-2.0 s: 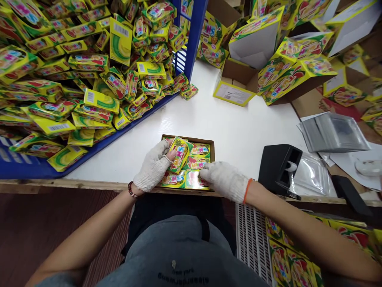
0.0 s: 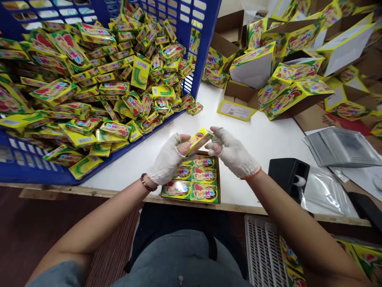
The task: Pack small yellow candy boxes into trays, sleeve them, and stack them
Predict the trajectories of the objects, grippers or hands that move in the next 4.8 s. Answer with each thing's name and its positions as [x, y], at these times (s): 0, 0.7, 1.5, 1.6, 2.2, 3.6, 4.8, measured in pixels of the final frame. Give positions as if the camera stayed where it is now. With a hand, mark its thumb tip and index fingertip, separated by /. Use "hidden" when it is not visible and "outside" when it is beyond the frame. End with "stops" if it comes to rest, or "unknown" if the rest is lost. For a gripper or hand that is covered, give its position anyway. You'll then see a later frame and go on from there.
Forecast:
small yellow candy box: [198, 141] [201, 159] [206, 157] [206, 157] [196, 158] [202, 158] [202, 163]
left hand: [195, 146]/[193, 142] [190, 173]/[190, 168] [206, 164]/[206, 158] [203, 164]/[198, 157] [184, 168]/[181, 168] [189, 177]/[193, 173] [159, 133]/[150, 125]
right hand: [208, 141]/[203, 135] [203, 152]/[200, 154] [216, 148]/[210, 151] [214, 151]/[211, 150] [197, 165]/[196, 153] [203, 167]/[198, 163] [190, 178]/[190, 158]

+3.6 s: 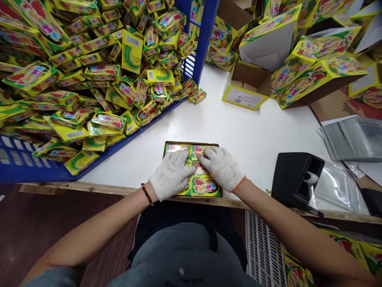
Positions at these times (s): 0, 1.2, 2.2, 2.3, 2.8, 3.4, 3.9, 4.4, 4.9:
small yellow candy box: hidden [149, 114] [173, 191] stops
small yellow candy box: hidden hidden [121, 127] [129, 136] [191, 156] [175, 172] stops
small yellow candy box: hidden hidden hidden hidden hidden hidden hidden [108, 125] [174, 148]
left hand: [189, 174]/[194, 169] [155, 126]/[144, 116] [124, 133]/[116, 124] [138, 143]/[128, 130] [179, 181]/[169, 151] [165, 189]/[160, 170] [164, 181]/[162, 161] [118, 129]/[113, 119] [168, 153]/[162, 146]
right hand: [204, 163]/[199, 158] [190, 176]/[190, 154] [176, 191]/[169, 174] [181, 183]/[176, 167] [199, 139]/[191, 140] [165, 165]/[167, 169] [168, 184]/[168, 161] [189, 166]/[186, 148] [182, 145]/[180, 140]

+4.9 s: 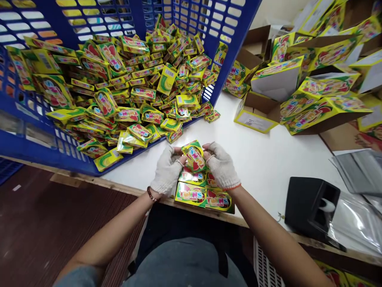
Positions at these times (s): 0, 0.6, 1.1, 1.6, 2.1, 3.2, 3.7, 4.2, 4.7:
small yellow candy box: hidden hidden hidden hidden [143, 138] [220, 203] stops
small yellow candy box: hidden hidden hidden hidden hidden [136, 143] [140, 142] [189, 160] [220, 181]
left hand: [191, 158]/[184, 152] [191, 150]/[192, 150] [185, 160]/[185, 148] [189, 167]/[184, 151] [147, 141]/[150, 138] [190, 191]/[188, 171] [165, 158]/[165, 150] [187, 163]/[184, 162] [154, 130]/[154, 129]
right hand: [203, 153]/[201, 149] [206, 154]/[202, 152] [204, 161]/[202, 151] [208, 167]/[211, 148] [187, 181]/[189, 164] [214, 191]/[214, 196] [214, 188]/[211, 180] [213, 176]/[211, 155] [220, 176]/[220, 179]

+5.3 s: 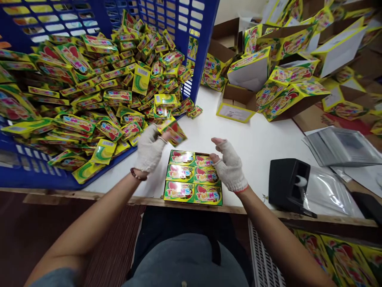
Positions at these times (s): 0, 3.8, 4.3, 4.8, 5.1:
small yellow candy box: [172, 132] [215, 159] [215, 159] hidden hidden
left hand: [170, 132]/[168, 130] [176, 145]/[175, 143] [210, 163]/[213, 161] [221, 184]/[222, 165] [222, 187]/[222, 167]
right hand: [211, 155]/[211, 139] [219, 169]/[224, 177] [222, 184]/[225, 192] [228, 199]/[224, 209] [221, 195]/[222, 202]

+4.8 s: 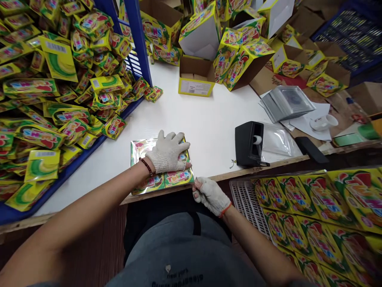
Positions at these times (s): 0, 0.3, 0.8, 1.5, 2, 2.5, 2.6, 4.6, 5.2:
cardboard candy display tray: [162, 165] [162, 165] [162, 165] [162, 165] [162, 165] [162, 165] [162, 165] [169, 140] [169, 138]
small yellow candy box: [149, 183] [149, 183] [149, 183] [149, 183] [149, 183] [149, 183] [149, 183] [189, 144] [190, 144]
small yellow candy box: [144, 148] [144, 148] [144, 148] [144, 148] [144, 148] [144, 148] [144, 148] [159, 144] [158, 144]
small yellow candy box: [178, 177] [178, 177] [178, 177] [178, 177] [178, 177] [178, 177] [178, 177] [172, 122] [174, 121]
clear plastic sleeve: [162, 165] [162, 164] [159, 163] [160, 163] [162, 163] [162, 164] [162, 164] [168, 140] [169, 138]
left hand: [189, 166]/[188, 147] [190, 168]/[189, 149] [191, 165]/[188, 146] [192, 166]/[190, 146] [193, 166]/[190, 148] [182, 161]/[188, 147] [179, 163]/[186, 150] [173, 162]/[177, 162] [174, 162]/[183, 155]
right hand: [195, 179]/[196, 187] [190, 176]/[194, 182] [268, 152]/[264, 156] [252, 174]/[257, 181] [192, 159]/[200, 161] [189, 162]/[189, 156] [189, 165]/[189, 156] [249, 182]/[255, 189] [186, 156]/[190, 165]

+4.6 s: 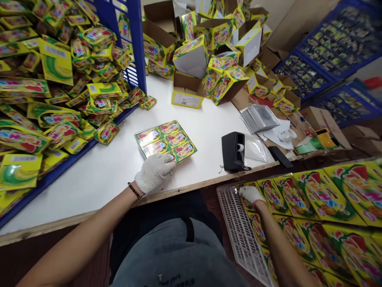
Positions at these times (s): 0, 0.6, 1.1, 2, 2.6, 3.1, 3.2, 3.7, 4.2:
cardboard candy display tray: [165, 145] [167, 143] [167, 142] [176, 151] [182, 142] [183, 143] [183, 141] [182, 144] [181, 145]
small yellow candy box: [183, 150] [185, 149] [186, 147] [191, 153] [197, 147] [198, 148] [198, 146] [198, 149] [198, 150]
small yellow candy box: [170, 157] hidden hidden [181, 160] [186, 150] [187, 151] [186, 149] [186, 153] [186, 155]
small yellow candy box: [155, 149] [155, 148] [156, 147] [168, 160] [174, 150] [175, 151] [175, 151] [173, 154] [173, 154]
small yellow candy box: [169, 128] [171, 127] [171, 126] [185, 136] [191, 127] [192, 128] [192, 126] [189, 130] [188, 130]
small yellow candy box: [176, 139] [177, 137] [178, 137] [173, 139] [177, 130] [179, 131] [178, 129] [177, 133] [176, 134]
small yellow candy box: [149, 137] [149, 135] [150, 134] [160, 142] [165, 134] [166, 134] [165, 133] [164, 136] [164, 137]
clear plastic sleeve: [165, 145] [166, 143] [167, 142] [176, 151] [180, 142] [181, 143] [180, 141] [181, 144] [181, 146]
left hand: [170, 166]/[173, 166] [171, 166]/[179, 160] [181, 159]/[180, 159] [179, 178]/[177, 176] [181, 166]/[182, 168] [182, 165]/[183, 167] [182, 165]/[184, 167] [178, 171]/[183, 171] [178, 171]/[182, 171]
right hand: [237, 185]/[243, 190] [182, 160]/[185, 169] [187, 154]/[194, 160] [189, 173]/[182, 162] [254, 159]/[248, 164] [253, 165]/[251, 170] [251, 169]/[249, 175] [229, 186]/[237, 193] [193, 165]/[196, 172]

